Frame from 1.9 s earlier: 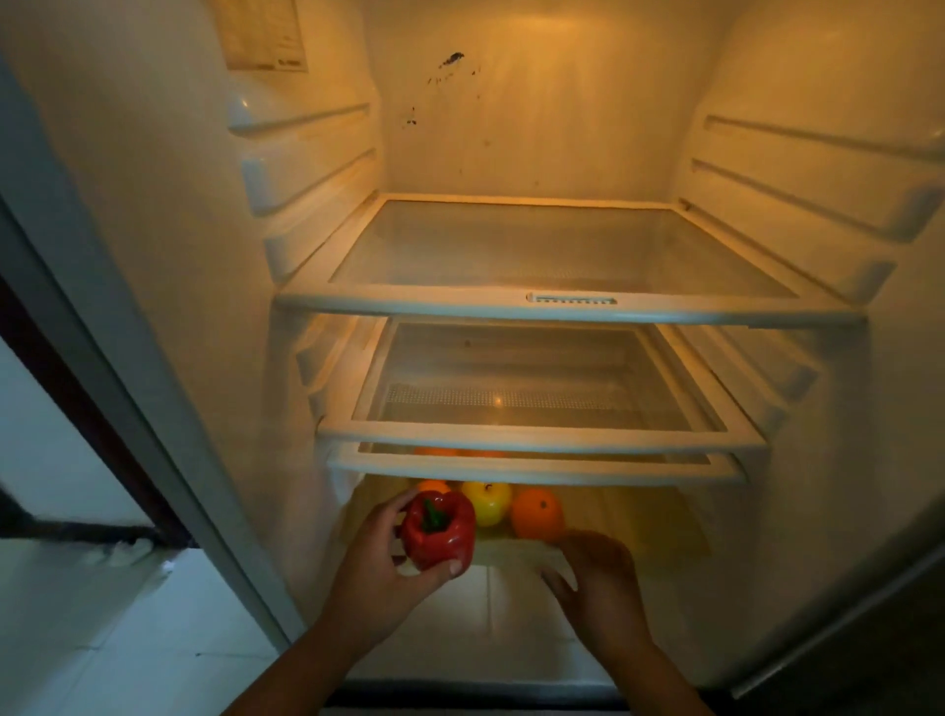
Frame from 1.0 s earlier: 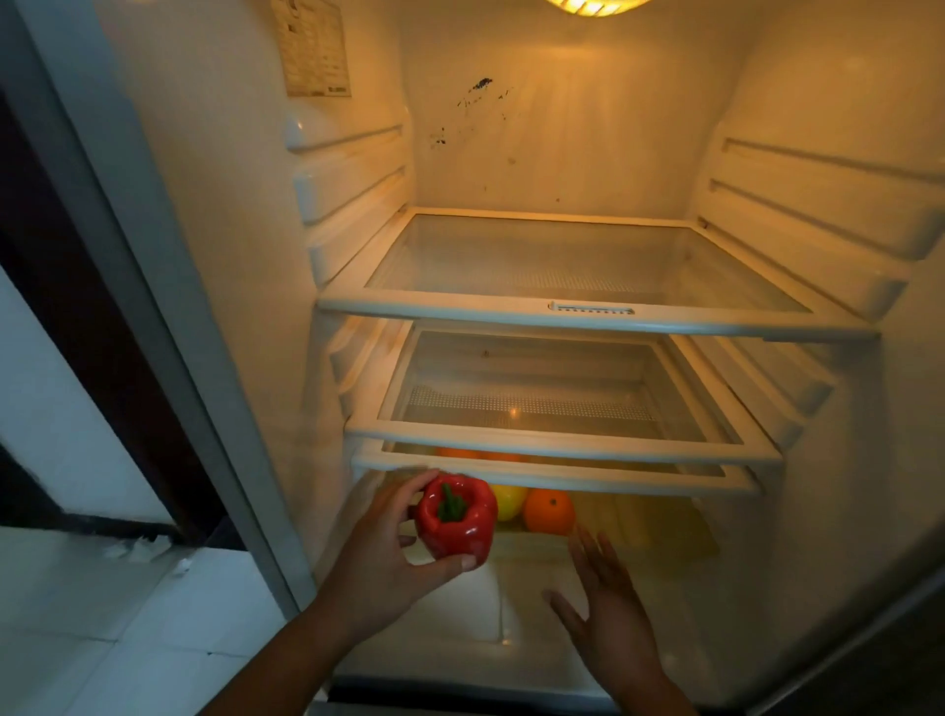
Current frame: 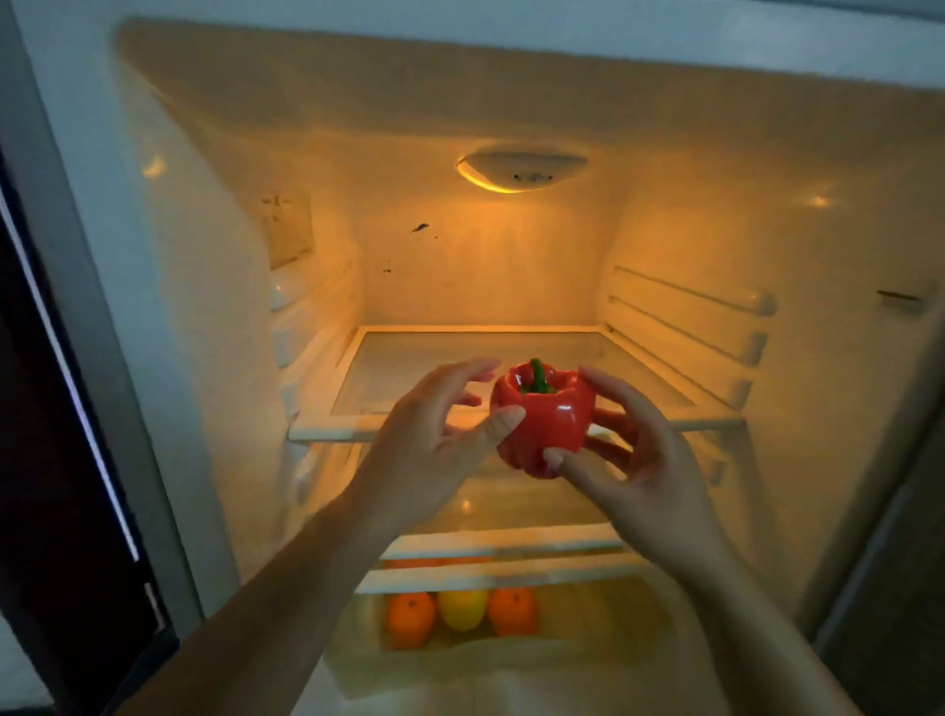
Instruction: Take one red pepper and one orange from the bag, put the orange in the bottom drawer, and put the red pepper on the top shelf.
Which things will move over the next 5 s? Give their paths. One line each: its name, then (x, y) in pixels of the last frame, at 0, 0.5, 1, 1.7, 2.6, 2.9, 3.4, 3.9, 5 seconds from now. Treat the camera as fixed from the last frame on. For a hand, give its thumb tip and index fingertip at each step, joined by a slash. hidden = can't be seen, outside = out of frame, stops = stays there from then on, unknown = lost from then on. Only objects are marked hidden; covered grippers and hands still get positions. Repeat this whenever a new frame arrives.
red bell pepper: (542, 418) (654, 359) (642, 358) (649, 358) (648, 363) (648, 363) (648, 363) hidden hidden
left hand: (516, 408)/(504, 353) (588, 386)/(571, 367) (577, 395)/(566, 393) (594, 396)/(575, 395) (546, 492)/(542, 428) (496, 643)/(503, 556) outside unknown
right hand: (546, 458)/(577, 370) (636, 366)/(684, 320) (620, 373)/(674, 325) (624, 378)/(696, 323) (594, 512)/(619, 447) (534, 683)/(544, 598) outside unknown

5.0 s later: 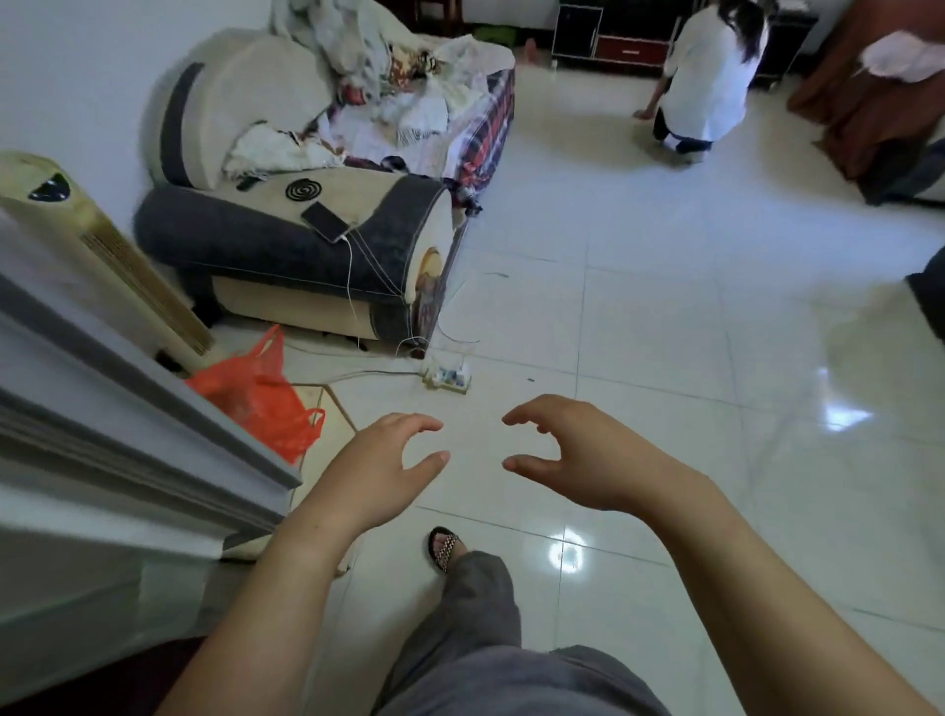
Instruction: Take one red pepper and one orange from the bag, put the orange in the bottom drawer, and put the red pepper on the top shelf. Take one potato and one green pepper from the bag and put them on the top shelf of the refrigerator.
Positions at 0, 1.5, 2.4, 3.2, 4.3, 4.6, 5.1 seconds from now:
red plastic bag: (257, 399) (257, 399) (257, 399) (241, 418) (238, 413) stops
left hand: (447, 450)/(446, 418) (286, 293)/(269, 301) (214, 377)/(201, 402) (249, 403)/(228, 422) (218, 435)/(198, 428) (216, 417)/(204, 408) (231, 388)/(221, 408)
right hand: (500, 457)/(498, 412) (306, 247)/(285, 254) (216, 358)/(188, 376) (220, 402)/(192, 411) (216, 391)/(199, 401) (217, 376)/(204, 385) (210, 377)/(191, 383)

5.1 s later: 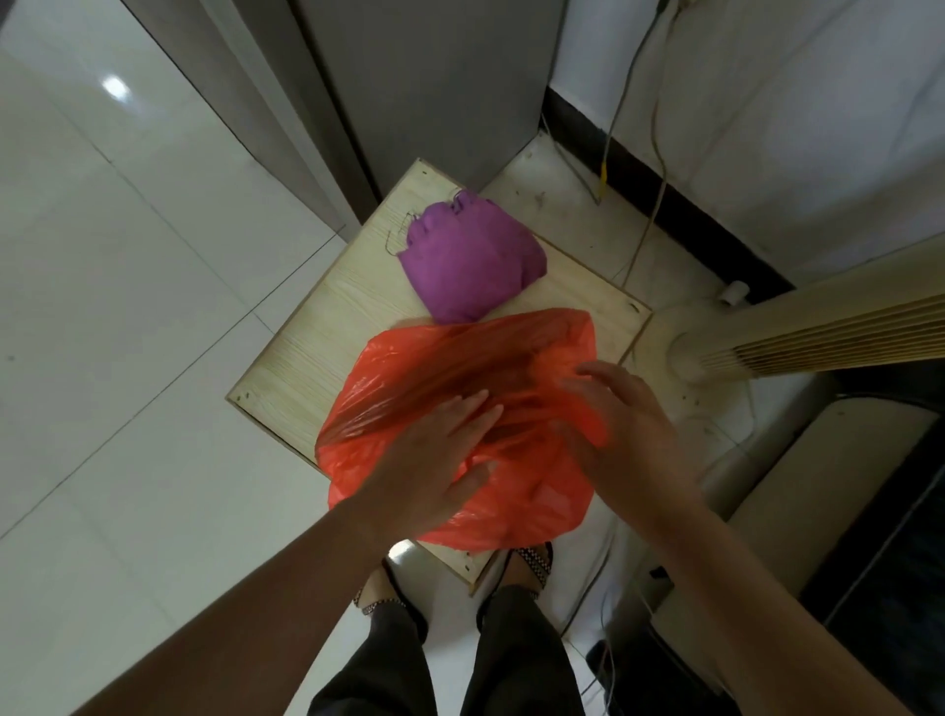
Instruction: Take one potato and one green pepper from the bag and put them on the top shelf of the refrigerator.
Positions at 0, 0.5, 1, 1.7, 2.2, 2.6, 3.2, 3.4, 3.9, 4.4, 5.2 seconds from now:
green bell pepper: (490, 426) (490, 426) (490, 426) (490, 426) (490, 426) (490, 426) (517, 457) (537, 454) (415, 436) (414, 447) (356, 467)
red plastic bag: (467, 427) (472, 425) (459, 431) (467, 440) (479, 441) (470, 436) (462, 437) (472, 438) (470, 441) (453, 463) (424, 455)
left hand: (497, 457)/(497, 406) (472, 464)/(469, 399) (397, 426)/(400, 382) (403, 479)/(379, 434) (497, 487)/(521, 441) (485, 460)/(483, 375) (472, 478)/(475, 397) (488, 495)/(497, 385) (438, 482)/(398, 387) (436, 490)/(399, 399) (390, 504)/(342, 420)
right hand: (557, 419)/(561, 379) (569, 506)/(569, 449) (481, 448)/(499, 395) (496, 466)/(500, 404) (533, 502)/(539, 445) (535, 439)/(557, 382) (511, 495)/(539, 422) (530, 502)/(565, 422) (506, 367)/(519, 324) (525, 431)/(532, 397) (484, 483)/(473, 445)

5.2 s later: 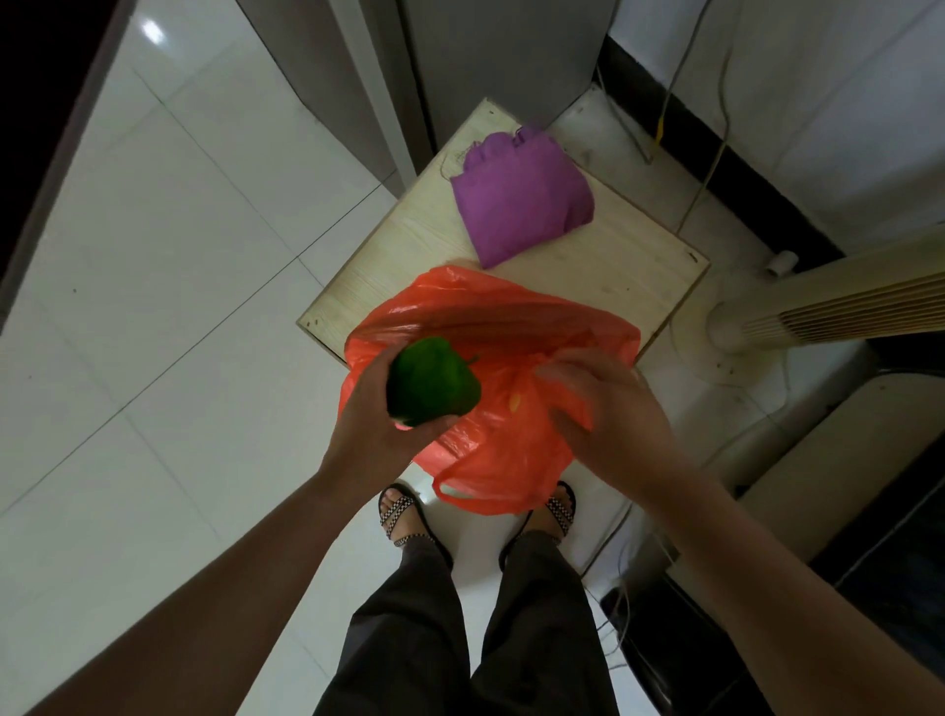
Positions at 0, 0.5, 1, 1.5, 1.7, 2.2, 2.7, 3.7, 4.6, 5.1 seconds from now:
green bell pepper: (431, 381) (452, 373) (514, 351) (566, 385) (601, 374) (628, 382) (609, 376) (581, 385) (655, 527) hidden
yellow potato: hidden (528, 408) (528, 408) (528, 408) (528, 408) (528, 408) (528, 408) (501, 426) hidden hidden
left hand: (460, 418)/(416, 341) (479, 408)/(436, 337) (540, 395)/(501, 312) (514, 441)/(482, 363) (497, 432)/(483, 392) (564, 510)/(566, 462) (513, 425)/(505, 397) (517, 455)/(502, 379) outside/(223, 397) unknown
right hand: (549, 403)/(539, 369) (570, 421)/(569, 361) (542, 396)/(568, 321) (556, 428)/(590, 349) (582, 416)/(628, 347) (604, 423)/(661, 356) (583, 407)/(642, 355) (560, 414)/(604, 363) outside/(747, 395) unknown

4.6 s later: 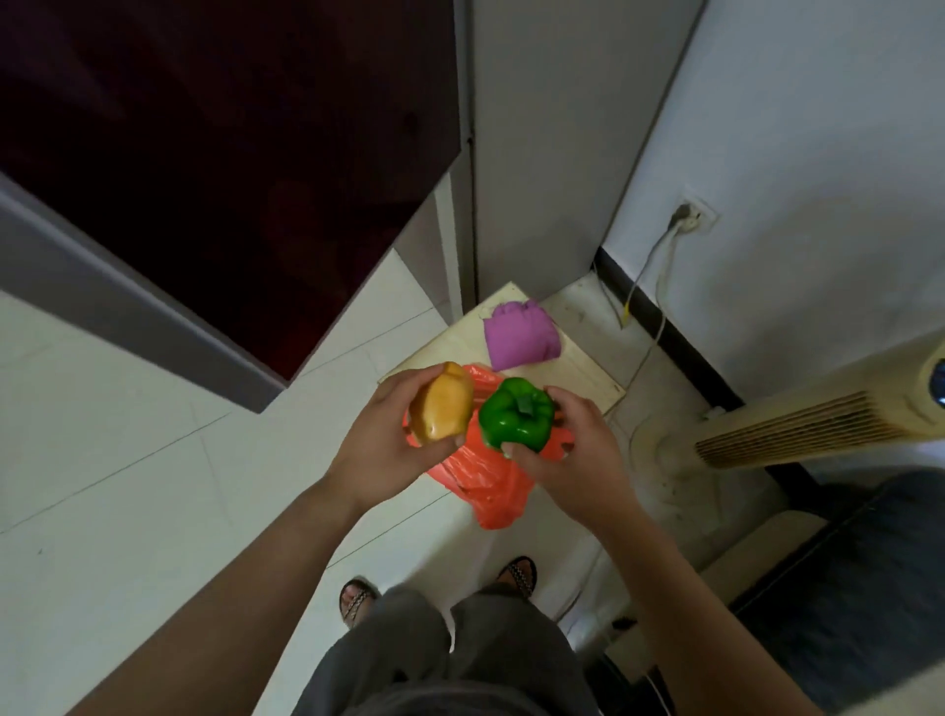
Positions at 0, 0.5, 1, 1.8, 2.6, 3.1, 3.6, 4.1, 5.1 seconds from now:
green bell pepper: (515, 416) (211, 548) outside outside outside outside outside outside outside
yellow potato: (442, 406) (117, 551) outside outside outside outside outside outside outside
left hand: (462, 441)/(445, 365) (184, 572)/(152, 477) outside outside outside outside outside outside outside
right hand: (506, 450)/(536, 390) (222, 586)/(262, 481) outside outside outside outside outside outside outside

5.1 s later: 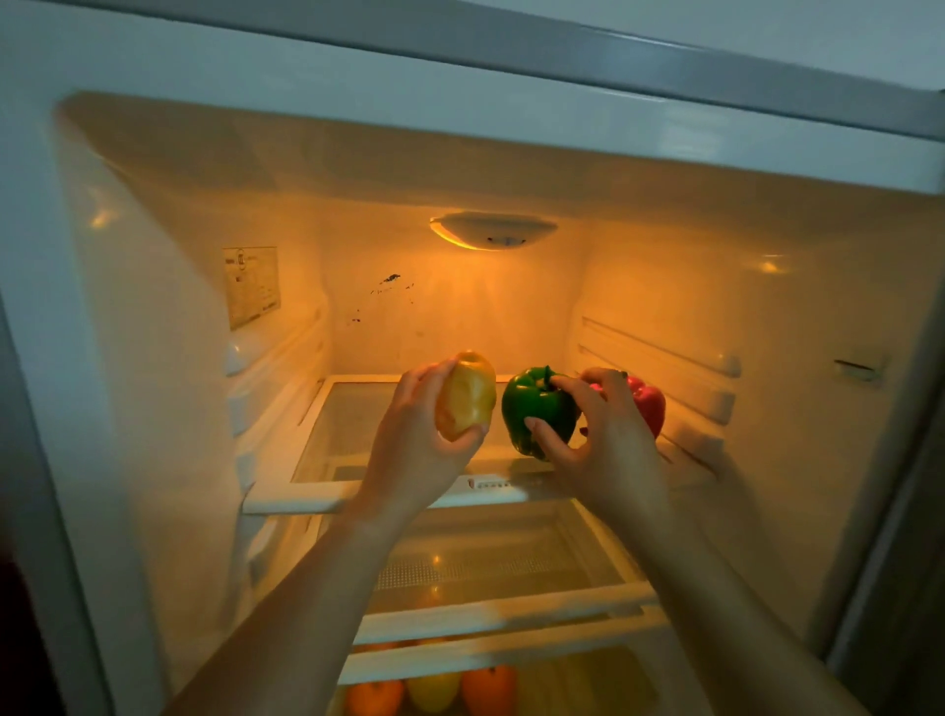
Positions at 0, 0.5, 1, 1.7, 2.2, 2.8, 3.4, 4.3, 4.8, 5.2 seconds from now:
red bell pepper: (632, 406) (632, 406) (624, 408) (612, 410) (592, 402) (599, 399) (608, 402) (613, 400) (616, 408) (616, 408)
green bell pepper: (539, 412) (546, 402) (549, 398) (568, 362) stops
yellow potato: (464, 396) (466, 402) (470, 401) (478, 415) (495, 421) (510, 420) (525, 414) (551, 407) stops
left hand: (488, 423)/(456, 352) (491, 428)/(457, 356) (494, 425)/(466, 354) (502, 436)/(477, 371) (509, 447)/(496, 381) (516, 440)/(512, 385) (533, 434)/(522, 382) (547, 417)/(530, 372) (526, 472)/(516, 425) outside/(488, 634)
right hand: (530, 421)/(555, 369) (532, 421)/(551, 361) (529, 412)/(549, 354) (590, 433)/(602, 372) (567, 417)/(584, 365) (589, 419)/(603, 365) (594, 415)/(613, 367) (593, 409)/(619, 364) (586, 483)/(604, 431) outside/(586, 630)

